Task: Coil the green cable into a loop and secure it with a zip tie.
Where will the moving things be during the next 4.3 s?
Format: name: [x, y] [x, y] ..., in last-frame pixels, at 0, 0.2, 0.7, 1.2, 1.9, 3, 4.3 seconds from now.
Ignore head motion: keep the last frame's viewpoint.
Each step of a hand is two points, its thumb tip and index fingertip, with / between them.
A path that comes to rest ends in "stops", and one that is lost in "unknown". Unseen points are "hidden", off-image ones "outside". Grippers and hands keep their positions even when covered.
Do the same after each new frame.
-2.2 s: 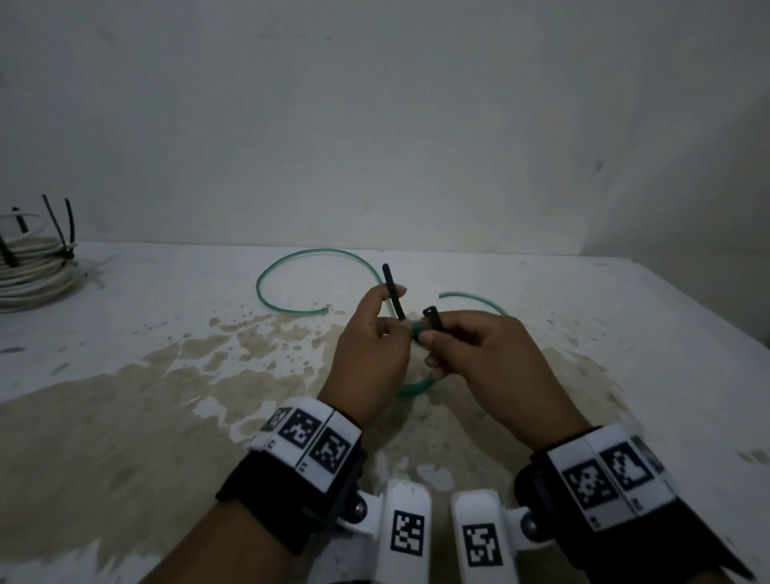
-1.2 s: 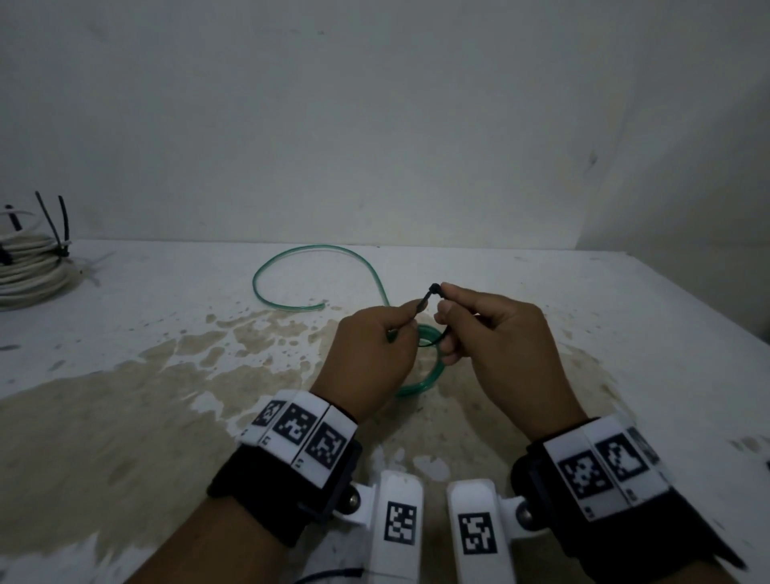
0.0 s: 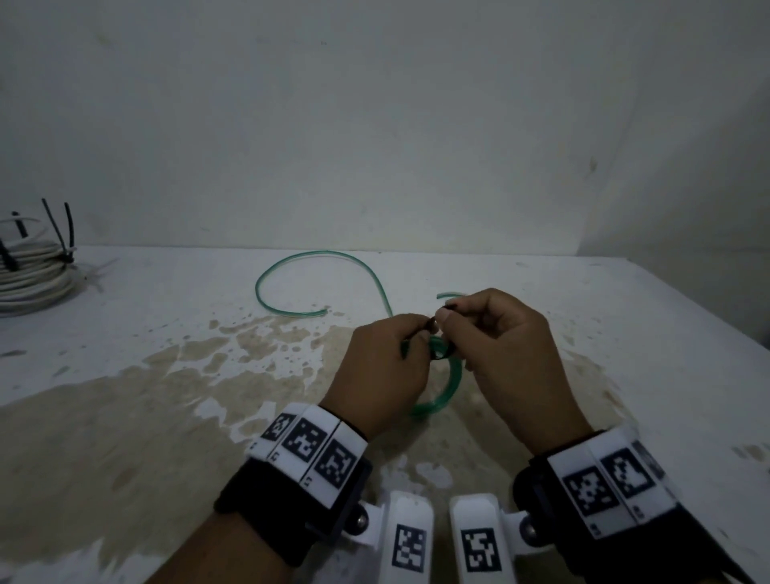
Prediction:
dark green coiled cable: [436, 378] [435, 374] [444, 374] [439, 384] [440, 399] [449, 394] [46, 368]
black zip tie: [443, 335] [445, 329] [449, 324] [446, 311] [443, 329] [460, 304] outside
left hand: [425, 325]/[443, 332] [428, 327]/[444, 341] [431, 333]/[440, 355] [442, 319]/[449, 311] [437, 331]/[440, 339] [434, 330]/[437, 337] outside
right hand: [442, 313]/[443, 316] [437, 319]/[439, 333] [436, 327]/[431, 336] [447, 307]/[434, 312] [434, 322]/[428, 320] [442, 317]/[435, 316] [13, 351]/[4, 341]

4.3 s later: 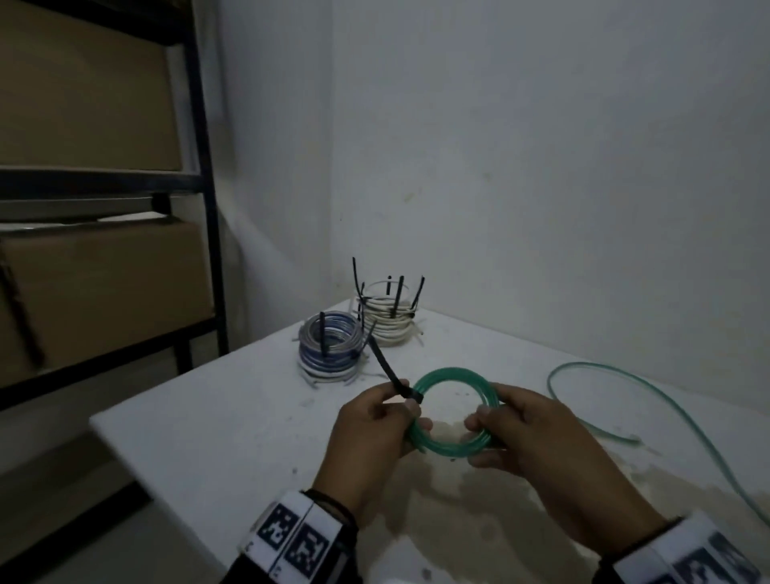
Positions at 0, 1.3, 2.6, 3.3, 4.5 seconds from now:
dark green coiled cable: [455, 412] [333, 322] [346, 329] stops
black zip tie: [392, 373] [300, 304] [388, 366] stops
translucent green cable: [650, 391] [650, 391] [677, 429] [632, 425] [640, 468]
left hand: [409, 400]/[414, 381] [320, 321]/[310, 327] [598, 421]/[588, 426] [748, 470]/outside [674, 446]/[710, 459]
right hand: [476, 402]/[465, 391] [457, 372]/[447, 374] [751, 529]/outside outside outside

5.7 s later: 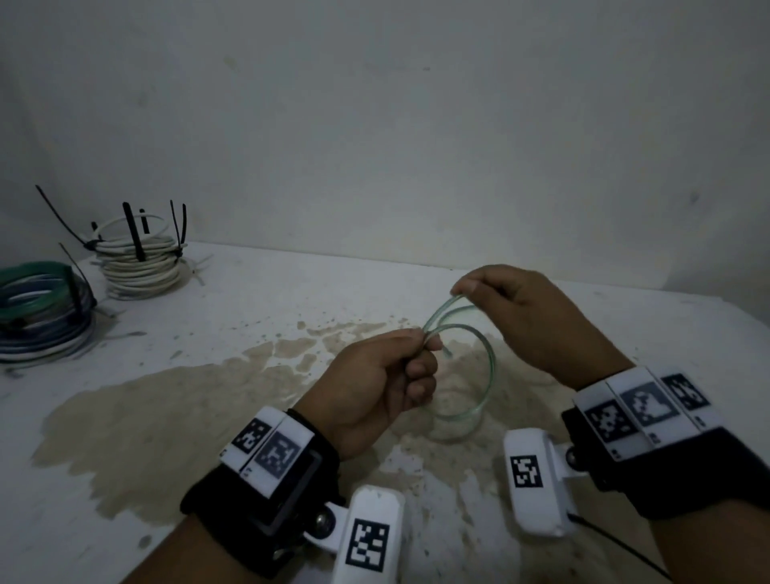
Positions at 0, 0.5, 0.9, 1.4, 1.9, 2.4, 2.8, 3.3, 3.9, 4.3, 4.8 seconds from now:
translucent green cable: [460, 355] [437, 331] [430, 345] [363, 273] [401, 352] [393, 330] [438, 340] [446, 345] [438, 285] [430, 303] [447, 318]
left hand: [417, 331]/[437, 346] [388, 313]/[414, 322] [400, 316]/[434, 333] [302, 245]/[309, 248] [324, 257]/[338, 269] [392, 290]/[403, 315] [407, 314]/[419, 348] [417, 287]/[435, 332] [380, 288]/[417, 322] [381, 285]/[417, 318] [425, 276]/[418, 274]
right hand: [464, 276]/[450, 291] [445, 300]/[441, 258] [445, 310]/[428, 319] [460, 334]/[458, 329] [443, 376]/[429, 376] [442, 383]/[421, 396] [427, 311]/[459, 336] [462, 296]/[471, 299] [506, 216]/[511, 235] [490, 219]/[477, 220] [457, 250]/[431, 246]

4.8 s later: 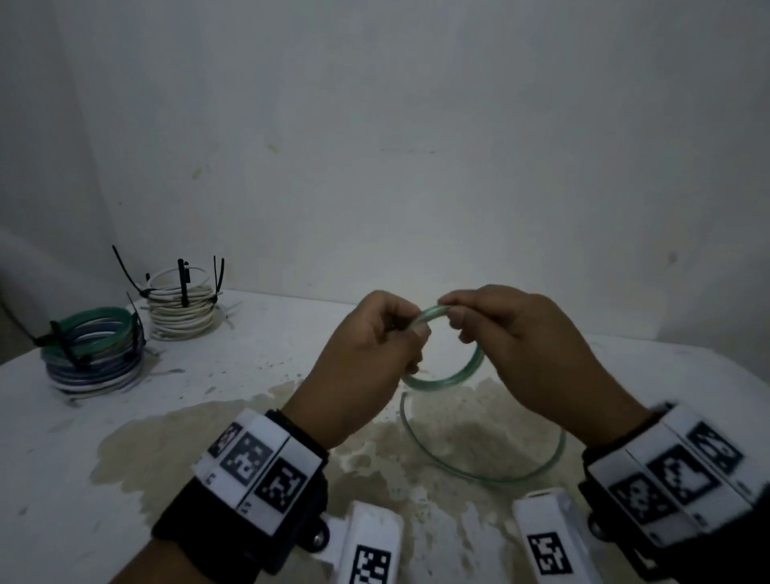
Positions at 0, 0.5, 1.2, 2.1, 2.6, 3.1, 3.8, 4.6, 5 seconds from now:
translucent green cable: [445, 361] [464, 372] [521, 281] [494, 380] [483, 406] [483, 424] [489, 445] [450, 423] [487, 444]
left hand: [428, 327]/[422, 326] [460, 338]/[469, 325] [489, 366]/[525, 409] [436, 375]/[445, 379] [442, 375]/[457, 389] [453, 387]/[470, 394] [476, 412]/[473, 437] [436, 382]/[444, 409] [474, 394]/[482, 420]
right hand: [452, 307]/[433, 304] [460, 308]/[448, 344] [560, 268]/[534, 276] [542, 364]/[519, 359] [506, 386]/[499, 387] [491, 396]/[489, 409] [485, 415]/[475, 424] [600, 351]/[595, 332] [512, 388]/[498, 384]

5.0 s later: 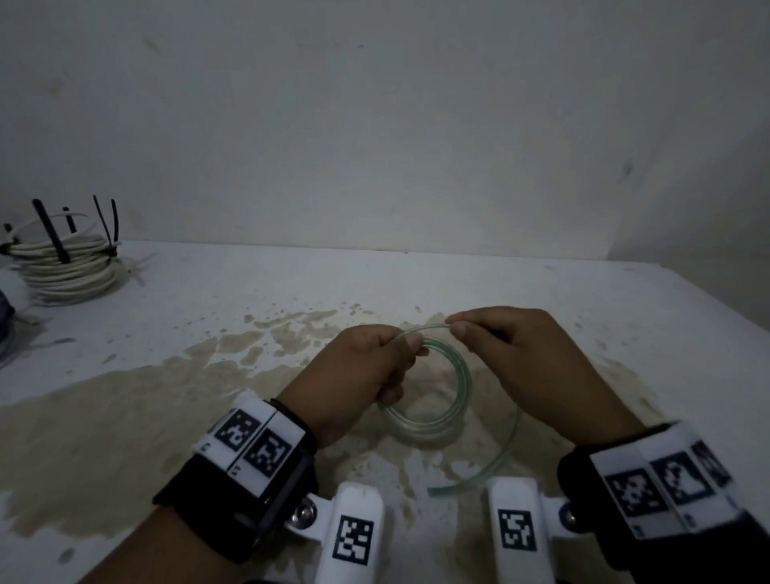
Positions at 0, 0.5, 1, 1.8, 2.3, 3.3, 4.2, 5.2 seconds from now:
translucent green cable: [428, 385] [423, 353] [442, 398] [438, 382] [428, 367] [458, 387] [567, 415] [451, 344]
black zip tie: hidden hidden hidden hidden hidden hidden outside [505, 353]
left hand: [412, 332]/[423, 359] [390, 308]/[411, 324] [421, 330]/[438, 361] [412, 312]/[431, 346] [392, 313]/[420, 331] [437, 322]/[453, 322] [537, 360]/[558, 359] [421, 307]/[432, 302]
right hand: [455, 320]/[440, 318] [447, 317]/[429, 300] [440, 335]/[412, 332] [444, 329]/[426, 318] [443, 320]/[414, 324] [457, 324]/[441, 330] outside [515, 332]/[518, 351]

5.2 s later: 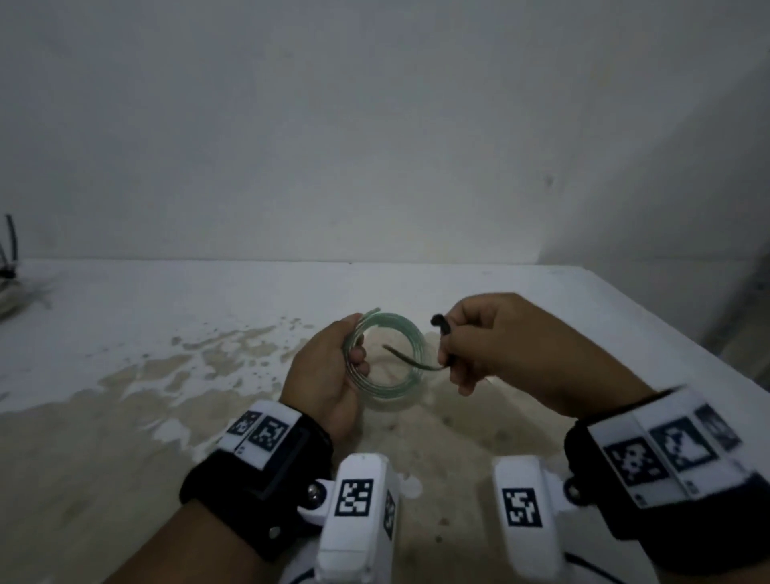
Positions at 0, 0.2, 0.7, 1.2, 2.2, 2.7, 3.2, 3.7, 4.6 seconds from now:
translucent green cable: [386, 355] [380, 353] [385, 364] [384, 389] [391, 391] [396, 393] [400, 382] [398, 390] [406, 395]
black zip tie: [431, 362] [394, 354] [364, 324] [394, 348] [414, 359] [406, 344] [416, 332] [414, 344] [417, 328]
left hand: [356, 319]/[366, 314] [350, 317]/[363, 318] [362, 318]/[368, 307] [377, 327]/[387, 320] [390, 334]/[407, 336] [396, 335]/[403, 347] [401, 326]/[413, 325] [398, 339]/[412, 348] [399, 317]/[415, 320]
right hand: [440, 341]/[442, 360] [405, 348]/[408, 355] [380, 344]/[388, 345] [411, 317]/[400, 292] [411, 316]/[403, 326] [400, 326]/[402, 322] [416, 315]/[416, 321] [404, 332]/[405, 343] [411, 318]/[413, 334]

